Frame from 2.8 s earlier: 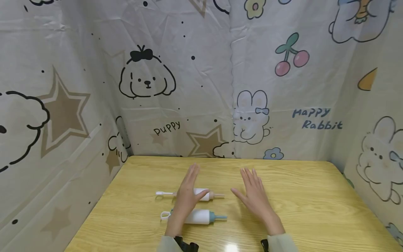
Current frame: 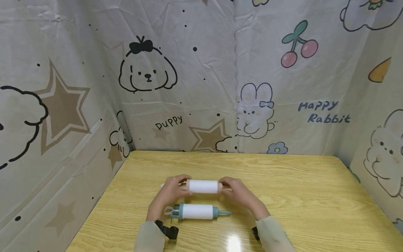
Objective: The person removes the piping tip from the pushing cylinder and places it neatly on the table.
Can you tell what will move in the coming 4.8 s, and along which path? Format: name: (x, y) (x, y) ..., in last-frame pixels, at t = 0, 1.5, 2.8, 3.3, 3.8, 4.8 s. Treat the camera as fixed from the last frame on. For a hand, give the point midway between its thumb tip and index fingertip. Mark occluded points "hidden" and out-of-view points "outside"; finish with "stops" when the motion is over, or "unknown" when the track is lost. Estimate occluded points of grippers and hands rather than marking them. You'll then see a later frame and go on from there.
white piping cylinder with pink trim: (201, 186) (233, 189) (232, 188) stops
pink screw ring: (220, 187) (254, 190) (252, 189) stops
pink piping tip: (227, 188) (262, 190) hidden hidden (259, 189) (258, 189)
left hand: (193, 184) (222, 186) (221, 185) stops
right hand: (217, 185) (249, 188) stops

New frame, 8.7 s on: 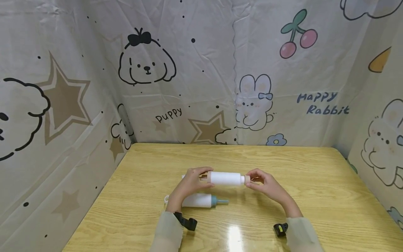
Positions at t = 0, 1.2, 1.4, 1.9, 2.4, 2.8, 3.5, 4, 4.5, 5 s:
pink screw ring: (247, 179) (248, 181) (249, 181) (248, 181) (248, 182) (248, 182) (245, 181) (237, 184) (235, 183) (233, 182)
pink piping tip: (255, 180) (257, 181) (257, 181) (256, 181) (256, 182) (256, 182) (253, 182) (247, 184) (241, 185) (240, 184)
left hand: (214, 176) (213, 181) (213, 181) (212, 182) (212, 182) (212, 180) (224, 177) (233, 184) (233, 183) (230, 181)
right hand: (245, 179) (246, 180) (246, 180) (245, 180) (245, 181) (245, 181) (242, 181) (235, 184) (238, 180) (241, 184)

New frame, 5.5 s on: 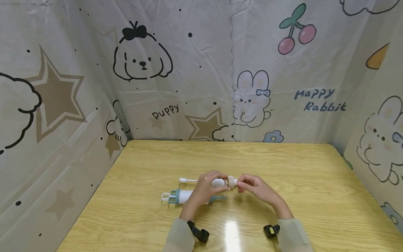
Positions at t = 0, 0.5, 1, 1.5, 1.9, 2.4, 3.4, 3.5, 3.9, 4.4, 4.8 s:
pink screw ring: (231, 181) (231, 182) (231, 181) (232, 181) (237, 180) (250, 180) (272, 180) (274, 181) (281, 181) (279, 182) (280, 185)
pink piping tip: (236, 182) (227, 182) (226, 181) (224, 181) (224, 181) (229, 180) (246, 179) (248, 179) (254, 179) stops
left hand: (228, 182) (228, 183) (228, 181) (225, 181) (223, 180) (227, 179) (245, 178) (247, 178) (252, 177) stops
right hand: (236, 183) (235, 184) (229, 179) (230, 179) (235, 177) (247, 177) (269, 178) (271, 178) (277, 178) (276, 180) (277, 182)

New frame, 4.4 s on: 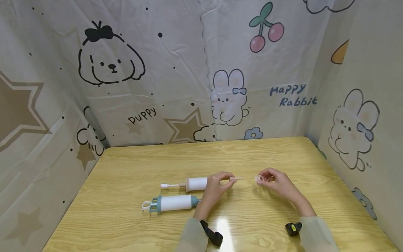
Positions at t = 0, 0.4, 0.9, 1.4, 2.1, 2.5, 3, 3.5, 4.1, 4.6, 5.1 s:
pink screw ring: (259, 179) (261, 181) (263, 184) stops
pink piping tip: (236, 178) (237, 179) (238, 180) (242, 183) (243, 186) stops
left hand: (234, 177) (235, 177) (236, 178) (241, 182) (241, 185) (240, 186) (239, 185) (239, 185) (239, 178) (225, 178) (208, 181)
right hand: (256, 177) (257, 179) (259, 182) (259, 182) (259, 182) (260, 182) (259, 183) (259, 184) (257, 175) (238, 177) (219, 181)

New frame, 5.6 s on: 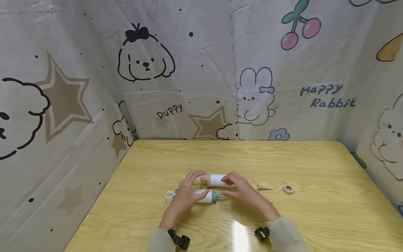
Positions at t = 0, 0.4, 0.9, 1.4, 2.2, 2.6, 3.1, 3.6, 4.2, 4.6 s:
white piping cylinder with teal trim and tip: (199, 195) (199, 195) (196, 196) (195, 195) (212, 196) (225, 197) (237, 198) stops
left hand: (207, 180) (192, 185) (184, 192) (183, 192) (198, 194) (211, 194) (221, 195) stops
right hand: (221, 185) (214, 191) (212, 195) (213, 193) (230, 195) (243, 196) (254, 198) (254, 192) (257, 197) (254, 197)

